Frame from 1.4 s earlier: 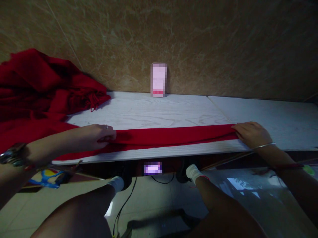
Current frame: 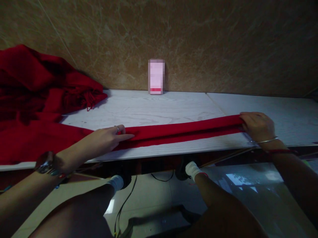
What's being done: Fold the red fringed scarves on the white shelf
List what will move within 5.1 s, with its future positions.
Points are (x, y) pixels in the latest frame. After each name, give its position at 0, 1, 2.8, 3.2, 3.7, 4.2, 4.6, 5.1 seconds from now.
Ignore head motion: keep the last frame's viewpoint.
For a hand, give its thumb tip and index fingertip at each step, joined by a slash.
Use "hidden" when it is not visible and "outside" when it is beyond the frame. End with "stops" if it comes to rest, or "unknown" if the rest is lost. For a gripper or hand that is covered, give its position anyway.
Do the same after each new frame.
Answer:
red fringed scarf: (155, 134) (156, 136) (157, 136) (160, 134) (159, 130) (160, 131) (162, 134) (162, 133)
left hand: (119, 139)/(134, 138) (118, 144)/(134, 141) (150, 146)/(152, 132) (158, 147)/(160, 135) (156, 143)/(173, 139) (150, 141)/(167, 132) (151, 135)/(166, 130) (150, 142)/(165, 138)
right hand: (240, 122)/(234, 124) (238, 128)/(230, 129) unknown

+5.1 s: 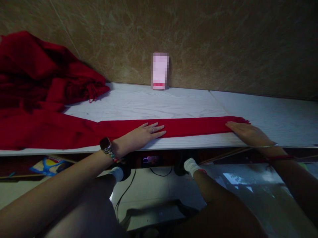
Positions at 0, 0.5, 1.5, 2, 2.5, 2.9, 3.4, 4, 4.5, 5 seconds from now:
red fringed scarf: (163, 128) (164, 128) (162, 129) (162, 129) (161, 129) (161, 128) (159, 129) (157, 129) stops
left hand: (151, 136)/(166, 133) (152, 138)/(164, 134) (158, 134)/(161, 125) unknown
right hand: (239, 129)/(226, 126) (240, 131)/(227, 126) (210, 125)/(205, 118) unknown

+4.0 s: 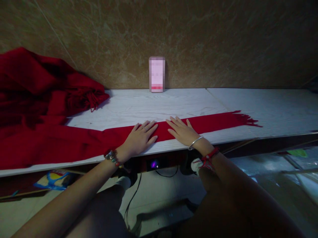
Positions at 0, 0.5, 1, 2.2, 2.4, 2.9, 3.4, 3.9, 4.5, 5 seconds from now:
red fringed scarf: (161, 131) (159, 131) (159, 131) (158, 131) (158, 131) (148, 133) (149, 133) (156, 131) (148, 131) (148, 132)
left hand: (157, 136)/(157, 125) (156, 136)/(153, 124) (154, 135)/(151, 123) (146, 131)/(145, 122) (147, 131)/(145, 122) (136, 133)/(133, 123) (135, 132)/(133, 123) (134, 132)/(133, 123) (175, 129)/(174, 120) (176, 130)/(175, 121)
right hand: (168, 130)/(164, 121) (162, 133)/(158, 123) (187, 124)/(184, 117) (196, 123)/(192, 116) (175, 125)/(172, 116) (150, 128)/(149, 119) (154, 129)/(151, 121) (204, 119)/(199, 114) (184, 126)/(178, 118) (216, 119)/(210, 114)

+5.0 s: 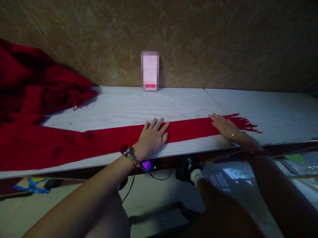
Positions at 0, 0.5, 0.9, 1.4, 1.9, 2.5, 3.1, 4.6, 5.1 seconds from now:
red fringed scarf: (138, 134) (138, 133) (158, 133) (138, 136) (141, 136) (141, 135) (130, 137) (139, 135) (144, 134)
left hand: (167, 133)/(167, 124) (167, 133)/(167, 124) (154, 134)/(156, 124) (121, 139)/(125, 128) (134, 136)/(137, 124) (117, 144)/(127, 132) (101, 149)/(112, 147) (128, 138)/(130, 126) (127, 139)/(125, 126)
right hand: (211, 122)/(206, 116) (235, 117)/(235, 114) (175, 135)/(172, 125) (146, 140)/(143, 130) (143, 139)/(140, 128) (153, 138)/(149, 128) (137, 145)/(129, 140) (143, 139)/(142, 127) (168, 129)/(166, 120)

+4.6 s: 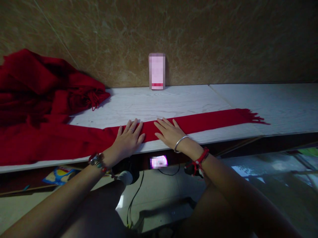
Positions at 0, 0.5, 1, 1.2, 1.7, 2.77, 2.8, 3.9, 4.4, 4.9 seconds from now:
red fringed scarf: (151, 131) (154, 130) (164, 129) (165, 129) (168, 127) (151, 130) (151, 130) (153, 128) stops
left hand: (142, 134)/(142, 123) (140, 134)/(137, 123) (161, 128)/(159, 117) (162, 130)/(160, 119) (166, 128)/(163, 118) (181, 128)/(177, 119) (180, 128)/(177, 119) (209, 117)/(208, 113) stops
right hand: (155, 133)/(153, 123) (177, 124)/(174, 116) (168, 127)/(165, 119) (180, 125)/(176, 117) (209, 118)/(205, 112) (234, 110)/(229, 105) (234, 109)/(229, 104) (225, 125)/(215, 123) (225, 127)/(214, 123) (220, 128)/(210, 125)

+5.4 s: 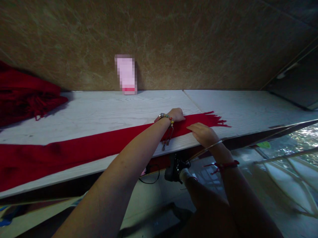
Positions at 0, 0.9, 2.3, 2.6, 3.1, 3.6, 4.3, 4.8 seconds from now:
red fringed scarf: (125, 136) (125, 137) (124, 135) (124, 135) (124, 135) (123, 136) (123, 136) (100, 139)
left hand: (184, 119)/(182, 119) (183, 121)/(182, 116) (183, 131)/(183, 126) (183, 129)/(181, 124) (182, 119)/(178, 116) (185, 118)/(182, 116) (190, 117)/(189, 117) (188, 96)/(193, 92)
right hand: (192, 130)/(183, 129) (193, 130)/(184, 128) (194, 125)/(192, 125) (191, 131)/(186, 123) (194, 127)/(189, 126) (195, 127)/(191, 127) (198, 127)/(193, 128) (206, 117)/(203, 110)

